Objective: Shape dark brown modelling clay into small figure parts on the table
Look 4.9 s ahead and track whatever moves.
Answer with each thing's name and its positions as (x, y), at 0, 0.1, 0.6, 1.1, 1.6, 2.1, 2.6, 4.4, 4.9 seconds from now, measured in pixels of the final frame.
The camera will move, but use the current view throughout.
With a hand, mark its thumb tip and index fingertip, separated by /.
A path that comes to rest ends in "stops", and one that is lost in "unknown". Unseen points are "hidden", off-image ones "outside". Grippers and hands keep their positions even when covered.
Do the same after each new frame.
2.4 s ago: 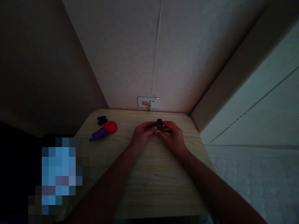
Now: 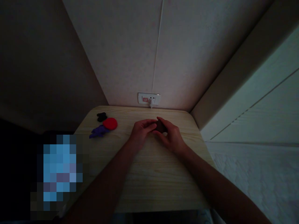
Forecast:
dark brown modelling clay: (160, 127) (160, 128) (158, 129) (154, 126) (148, 124) (146, 125) (144, 125) hidden (161, 124)
left hand: (158, 124)/(157, 121) (158, 124)/(157, 121) (161, 126)/(162, 121) (165, 125)/(159, 120) (161, 125)/(151, 121) (157, 118)/(152, 126) (157, 119)/(150, 131) (158, 127)/(158, 119) (159, 123)/(159, 120)
right hand: (154, 132)/(156, 118) (154, 132)/(154, 123) (157, 133)/(157, 136) (152, 139)/(153, 119) (165, 128)/(166, 114) (165, 126)/(163, 119) (164, 126)/(161, 122) unknown

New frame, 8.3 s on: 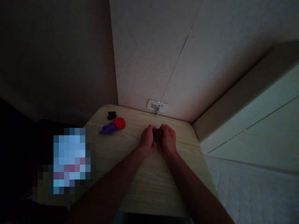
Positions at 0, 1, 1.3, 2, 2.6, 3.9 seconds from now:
dark brown modelling clay: (157, 135) (161, 136) (162, 139) (159, 137) (161, 129) (159, 133)
left hand: (154, 127)/(155, 130) (159, 126)/(161, 133) (162, 126)/(161, 134) (163, 126)/(160, 133) (154, 122)/(159, 123) (163, 123)/(163, 123)
right hand: (162, 124)/(162, 132) (161, 124)/(163, 134) (161, 126)/(165, 135) (162, 133)/(166, 137) (167, 128)/(169, 123) (161, 133)/(157, 125)

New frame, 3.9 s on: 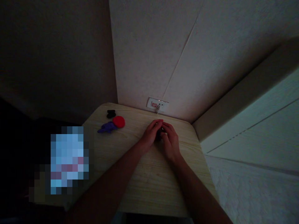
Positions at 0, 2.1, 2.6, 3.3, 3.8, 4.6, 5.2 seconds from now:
dark brown modelling clay: (159, 133) (168, 131) (166, 127) (158, 127) (152, 130) (154, 131) (166, 131)
left hand: (163, 123)/(163, 122) (158, 121)/(165, 123) (169, 130)/(163, 125) (158, 127)/(159, 123) (155, 120)/(152, 130) (155, 122)/(151, 129) (163, 121)/(167, 129)
right hand: (161, 132)/(157, 124) (169, 121)/(170, 130) (173, 123)/(168, 121) (164, 127)/(161, 119) (166, 127)/(162, 123) (160, 130)/(158, 126) (163, 127)/(161, 123)

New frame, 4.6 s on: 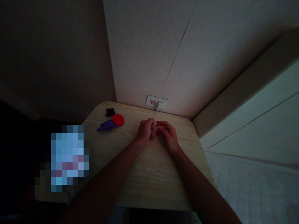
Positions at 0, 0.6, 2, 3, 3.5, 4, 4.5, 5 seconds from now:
dark brown modelling clay: (153, 129) (165, 128) hidden (157, 131) (158, 132) (158, 132) (161, 120) (163, 123)
left hand: (154, 119)/(150, 127) (162, 118)/(166, 126) (163, 124)/(163, 127) (155, 120)/(156, 130) (156, 119)/(157, 128) unknown
right hand: (159, 127)/(157, 123) (162, 124)/(160, 120) (168, 116)/(164, 129) (158, 119)/(159, 131) unknown

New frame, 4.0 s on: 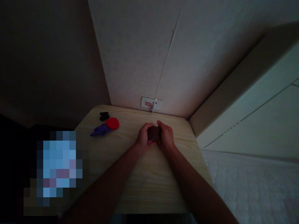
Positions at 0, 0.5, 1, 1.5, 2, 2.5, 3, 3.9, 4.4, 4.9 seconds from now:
dark brown modelling clay: (154, 133) (156, 121) (158, 124) (155, 126) (153, 126) (157, 126) stops
right hand: (158, 120)/(161, 130) (155, 125)/(160, 116) (155, 128)/(156, 118) (155, 126)/(156, 126) (157, 124)/(156, 125) (155, 129)/(157, 127) (159, 126)/(159, 126) (159, 125)/(157, 125) (157, 129)/(158, 123) (159, 128)/(158, 125)

